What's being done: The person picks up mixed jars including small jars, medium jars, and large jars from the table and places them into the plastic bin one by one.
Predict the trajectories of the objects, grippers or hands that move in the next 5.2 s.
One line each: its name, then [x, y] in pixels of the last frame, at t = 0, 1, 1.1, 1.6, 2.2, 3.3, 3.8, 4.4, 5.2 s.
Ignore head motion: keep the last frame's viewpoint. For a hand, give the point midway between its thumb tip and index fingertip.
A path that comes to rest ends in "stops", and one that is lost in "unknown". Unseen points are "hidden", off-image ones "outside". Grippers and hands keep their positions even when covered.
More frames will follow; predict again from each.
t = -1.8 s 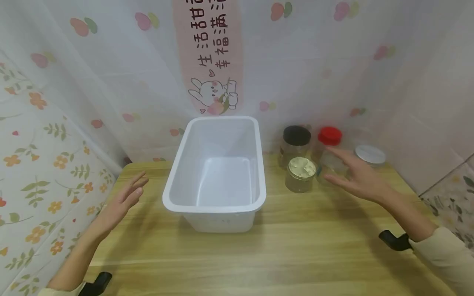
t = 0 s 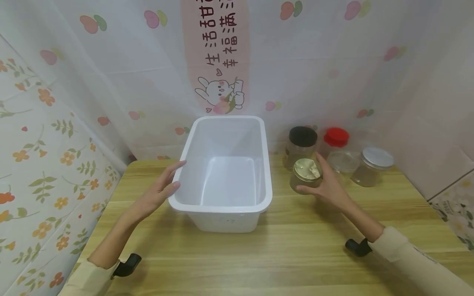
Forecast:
small clear jar with gold lid: [305, 176] [305, 176] [306, 176] [307, 176] [308, 174] [305, 161] [306, 153] [301, 147] [289, 136]
right hand: [310, 170] [311, 171] [311, 171] [314, 170] [314, 169] [312, 155] [314, 146] [304, 141] [289, 130]

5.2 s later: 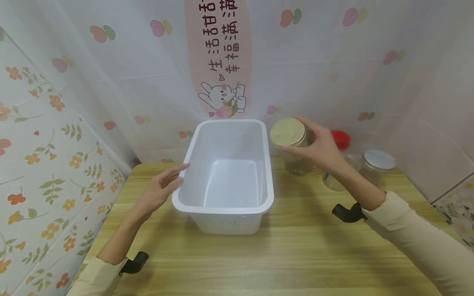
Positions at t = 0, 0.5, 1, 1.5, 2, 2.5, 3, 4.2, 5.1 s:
small clear jar with gold lid: [290, 139] [284, 133] [272, 131] [260, 130] [247, 138] [238, 151] [231, 164] [220, 201] [220, 201]
right hand: [289, 133] [282, 127] [268, 127] [255, 127] [241, 134] [232, 147] [223, 161] [258, 156] [281, 162]

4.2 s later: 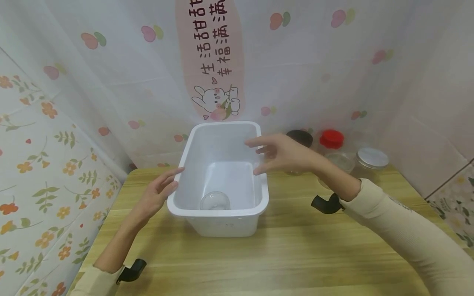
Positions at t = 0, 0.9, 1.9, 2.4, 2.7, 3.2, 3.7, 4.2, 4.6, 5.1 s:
right hand: [252, 158] [275, 163] [287, 171] [289, 174] [291, 175] [297, 174] [304, 169] [314, 163] [317, 161] [325, 157]

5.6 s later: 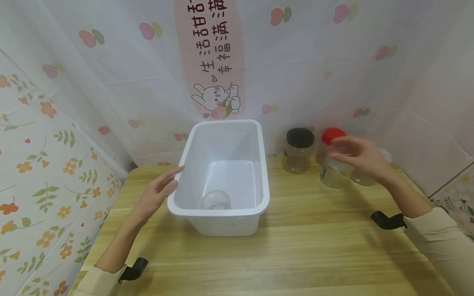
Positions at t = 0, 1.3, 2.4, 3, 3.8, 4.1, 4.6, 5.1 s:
clear jar with teal label: [336, 169] [336, 169] [332, 168] [332, 168] [330, 170] [328, 169] [327, 168] [322, 167]
right hand: [336, 151] [350, 152] [347, 160] [347, 160] [345, 159] [343, 157] [341, 155] [336, 153]

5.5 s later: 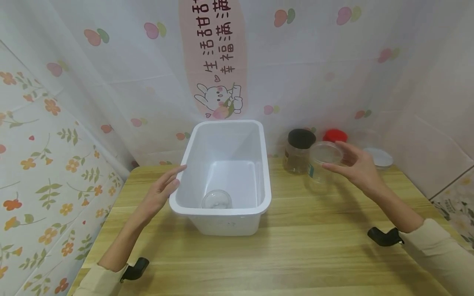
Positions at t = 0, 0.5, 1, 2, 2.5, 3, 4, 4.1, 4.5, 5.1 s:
clear jar with teal label: [322, 166] [320, 164] [314, 160] [304, 155] [299, 153] [294, 148] [284, 137] [282, 137] [278, 133] [271, 130]
right hand: [334, 154] [330, 152] [325, 150] [314, 146] [308, 144] [302, 139] [287, 130] [285, 130] [281, 127] [270, 125]

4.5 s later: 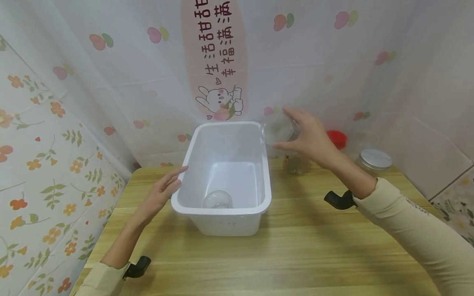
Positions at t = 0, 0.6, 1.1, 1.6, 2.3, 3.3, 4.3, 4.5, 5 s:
clear jar with teal label: [278, 133] [271, 130] [262, 127] [250, 128] [229, 141] [236, 175] stops
right hand: [281, 128] [270, 127] [263, 124] [249, 127] [230, 141] [260, 142] [292, 161] [295, 163] [304, 168]

